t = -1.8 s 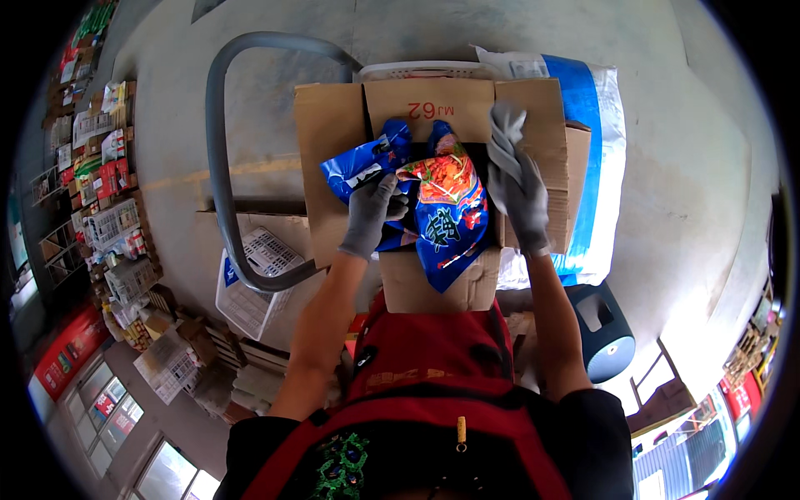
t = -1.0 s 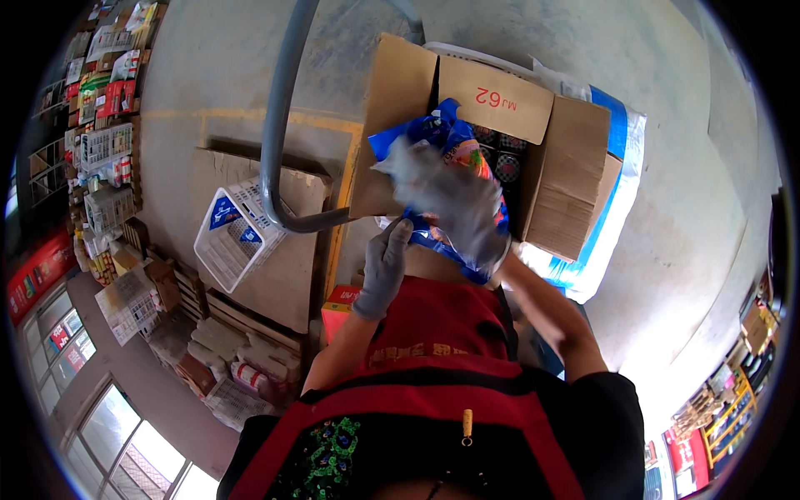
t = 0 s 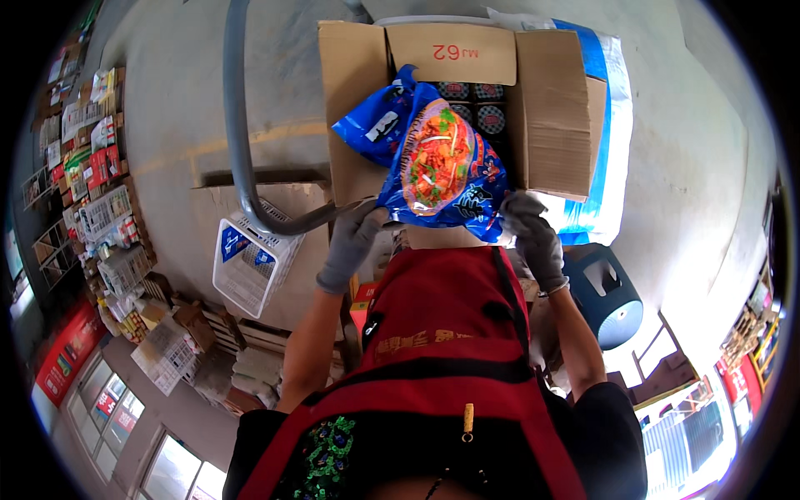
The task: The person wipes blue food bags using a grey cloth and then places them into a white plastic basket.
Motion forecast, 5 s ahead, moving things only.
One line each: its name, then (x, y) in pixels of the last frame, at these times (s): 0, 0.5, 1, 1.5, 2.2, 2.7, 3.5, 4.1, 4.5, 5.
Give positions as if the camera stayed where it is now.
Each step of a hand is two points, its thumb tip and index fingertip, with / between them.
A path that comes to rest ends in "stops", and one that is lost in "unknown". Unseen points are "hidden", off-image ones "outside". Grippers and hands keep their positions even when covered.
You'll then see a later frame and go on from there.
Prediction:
grey cloth: (519, 210) (515, 218) (408, 125) (365, 106) (367, 196) (407, 148) (391, 164) (338, 127) (344, 110) (419, 230)
blue food bag: (444, 169) (452, 158) (400, 195) (421, 205) (377, 248) (378, 225) (354, 160) (353, 173) (354, 181) (404, 178)
left hand: (383, 210)/(391, 209) (375, 193)/(382, 198) (341, 261)/(345, 261) (372, 149)/(373, 138) (358, 243)/(343, 226) (355, 251)/(339, 229) (375, 237)/(382, 227) (339, 233)/(343, 222) (330, 218)/(348, 199) (347, 208)/(371, 187)
right hand: (517, 231)/(512, 216) (510, 244)/(504, 225) (429, 172)/(424, 142) (375, 153)/(360, 132) (408, 216)/(383, 192) (412, 205)/(408, 164) (419, 212)/(410, 179) (376, 174)/(361, 158) (356, 152)/(337, 130) (449, 249)/(422, 240)

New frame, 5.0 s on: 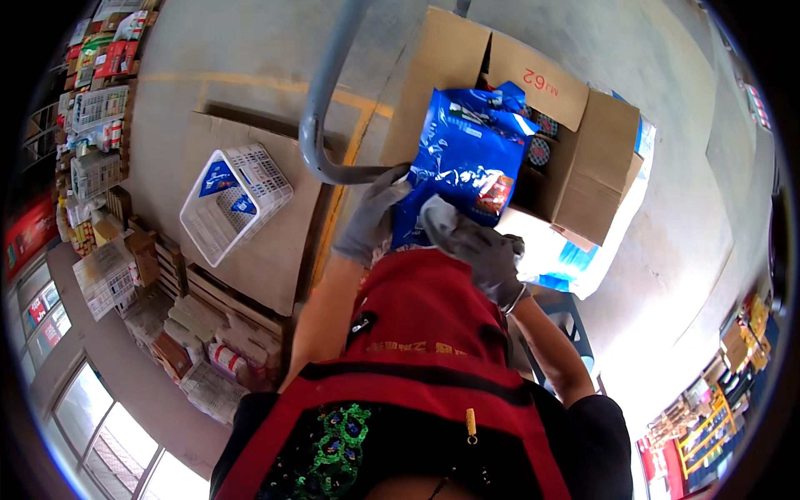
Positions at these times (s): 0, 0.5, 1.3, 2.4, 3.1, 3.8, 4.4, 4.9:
grey cloth: (446, 225) (430, 241) (405, 224) (456, 101) (529, 140) (476, 81) (470, 83) (460, 138)
blue food bag: (462, 169) (456, 174) (456, 170) (456, 192) (463, 204) (465, 184) (472, 178) (466, 192)
left hand: (400, 176)/(420, 166) (420, 162)/(420, 165) (387, 186)/(398, 178) (396, 124)/(409, 120) (424, 157)/(426, 149) (406, 194)/(411, 185) (457, 123)/(456, 136) (421, 129)/(434, 137)
right hand: (469, 252)/(448, 236) (442, 260)/(430, 247) (426, 264)/(411, 245) (470, 150)/(459, 123) (521, 168)/(520, 152) (485, 103)/(477, 89) (485, 97)/(493, 89) (471, 192)/(478, 165)

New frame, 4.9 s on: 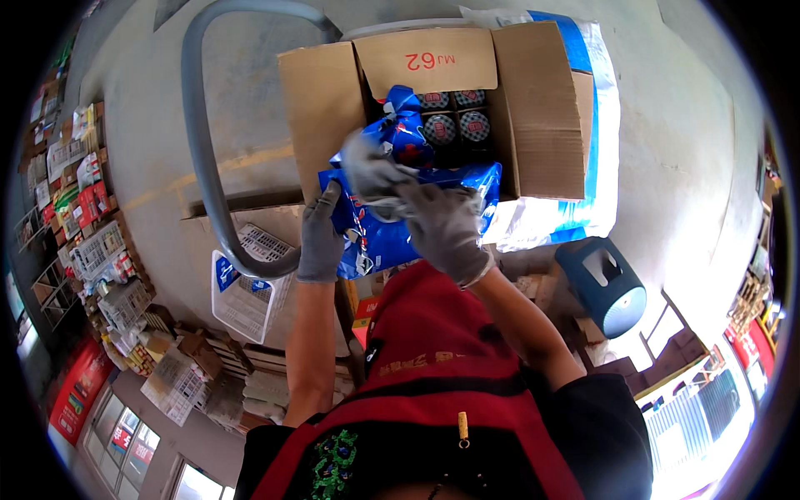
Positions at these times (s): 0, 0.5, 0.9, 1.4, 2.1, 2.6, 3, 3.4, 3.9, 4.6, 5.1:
grey cloth: (372, 172) (427, 176) (388, 181) (331, 166) (342, 220) (496, 168) (402, 218) (311, 271) (273, 349) (277, 264) (240, 288)
blue food bag: (406, 219) (399, 219) (400, 221) (424, 214) (423, 207) (417, 205) (401, 285) (316, 351) (280, 337) (338, 325) (326, 324)
blue food bag: (259, 285) (259, 285) (259, 285) (259, 285) (259, 285) (259, 285) (259, 285) (259, 285) (259, 285) (261, 268) (241, 306)
left hand: (332, 185)/(352, 182) (330, 191)/(339, 180) (325, 194)/(343, 187) (345, 206)/(336, 178) (303, 182)/(335, 170) (361, 220)/(364, 216) (355, 394)/(370, 363) (283, 421)/(289, 406) (274, 369)/(268, 363) (347, 348)/(349, 343) (331, 346)/(328, 341)
right hand: (410, 218)/(403, 189) (423, 195)/(421, 183) (413, 197)/(406, 180) (349, 223)/(332, 195) (356, 230)/(336, 214) (501, 205)/(493, 182) (446, 206)/(438, 181) (327, 339)/(320, 332) (269, 344)/(264, 346) (273, 273)/(263, 261) (235, 290)/(233, 284)

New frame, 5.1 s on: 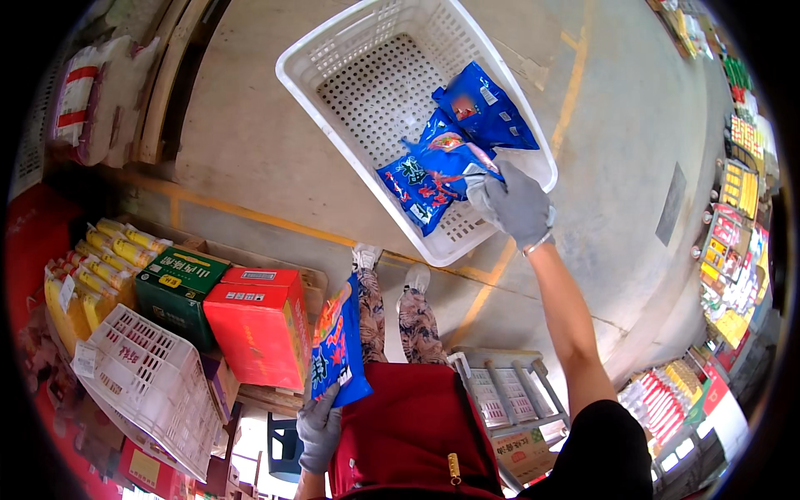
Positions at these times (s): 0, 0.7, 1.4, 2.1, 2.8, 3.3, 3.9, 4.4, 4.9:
grey cloth: (482, 190) (503, 123) (485, 127) (478, 208) (485, 344) (457, 450) (491, 485) (508, 462) (507, 486)
blue food bag: (339, 344) (331, 341) (337, 326) (332, 330) (452, 178) (459, 193) stops
blue food bag: (484, 110) (484, 110) (471, 100) (480, 136) hidden hidden hidden hidden hidden
left hand: (339, 407)/(334, 387) (330, 394)/(325, 377) (334, 388)/(331, 369) (323, 389)/(321, 371) (428, 299)/(456, 273) (437, 423)/(443, 408) (506, 495)/(515, 489) (518, 470)/(517, 461) (523, 477)/(514, 472)
right hand: (490, 180)/(496, 171) (511, 121)/(527, 107) (493, 121)/(502, 110) (469, 201)/(486, 208) (497, 331)/(495, 323) (470, 456)/(459, 435) (486, 487)/(489, 481) (503, 465)/(508, 462) (499, 491)/(509, 486)

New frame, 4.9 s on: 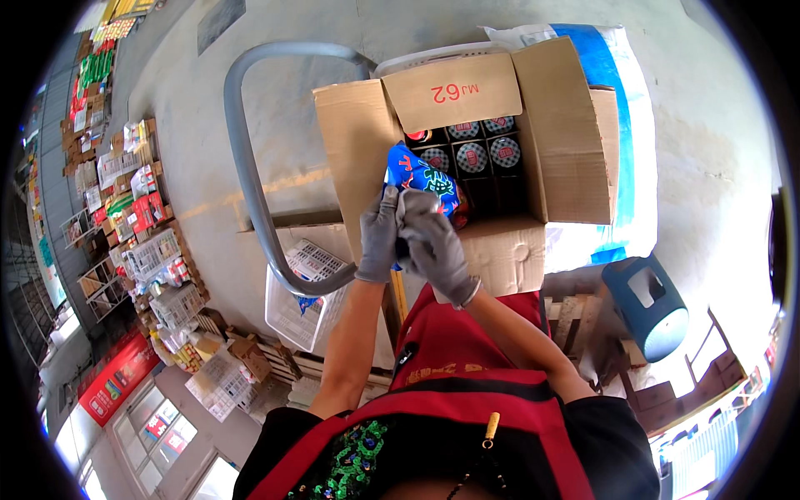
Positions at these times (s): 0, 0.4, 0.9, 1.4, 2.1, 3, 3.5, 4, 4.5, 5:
grey cloth: (418, 212) (363, 226) (301, 242) (446, 189) (456, 237) (416, 189) (441, 174) (421, 184) (523, 171) (406, 171)
blue food bag: (422, 190) (382, 266) (405, 260) (391, 269) (385, 269) (385, 279) (414, 282) (411, 287) (390, 260) (381, 277)
left hand: (389, 192)/(405, 195) (334, 269)/(351, 279) (337, 284)/(351, 280) (338, 287)/(353, 283) (352, 289)/(358, 280) (338, 266)/(337, 250) (345, 289)/(350, 282) (428, 225)/(425, 211) (386, 249)/(374, 227) (380, 275)/(367, 254)
right hand: (420, 239)/(411, 215) (388, 233)/(372, 211) (350, 256)/(331, 245) (459, 214)/(452, 188) (468, 258)/(461, 220) (404, 221)/(389, 212) (453, 194)/(442, 183) (441, 215)/(424, 200) (548, 186)/(542, 154) (418, 215)/(406, 196)

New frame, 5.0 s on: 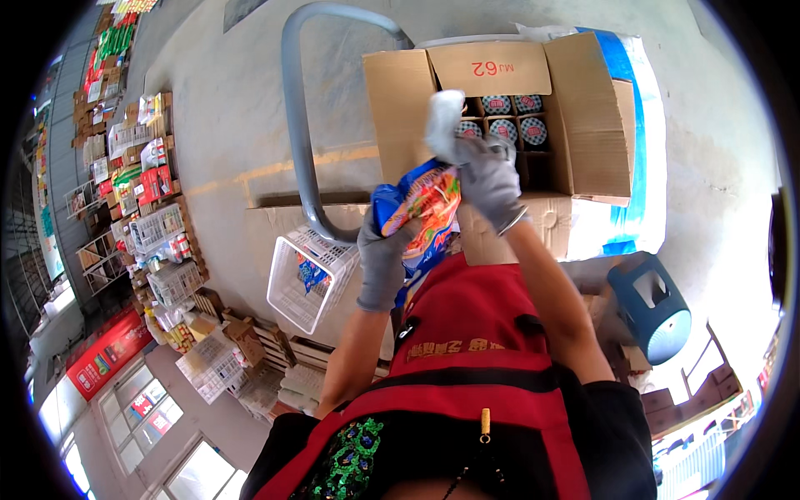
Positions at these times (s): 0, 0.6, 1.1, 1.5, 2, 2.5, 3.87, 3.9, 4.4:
grey cloth: (448, 127) (451, 195) (577, 168) (416, 152) (400, 215) (518, 169) (420, 255) (406, 256) (311, 341)
blue food bag: (419, 222) (401, 170) (463, 202) (449, 224) (462, 199) (457, 211) (337, 311) (328, 317) (292, 342)
left hand: (416, 223)/(403, 202) (396, 232)/(377, 192) (429, 251)/(432, 248) (425, 260)/(426, 258) (411, 249)/(420, 232) (424, 249)/(435, 242) (277, 333)/(294, 299) (275, 342)/(289, 304) (290, 366)/(286, 338)
right hand: (455, 170)/(445, 150) (458, 189)/(466, 150) (560, 211)/(562, 179) (451, 172)/(435, 154) (430, 230)/(411, 220) (534, 175)/(529, 166) (415, 237)/(389, 233) (402, 237)/(375, 226) (325, 333)/(305, 334)

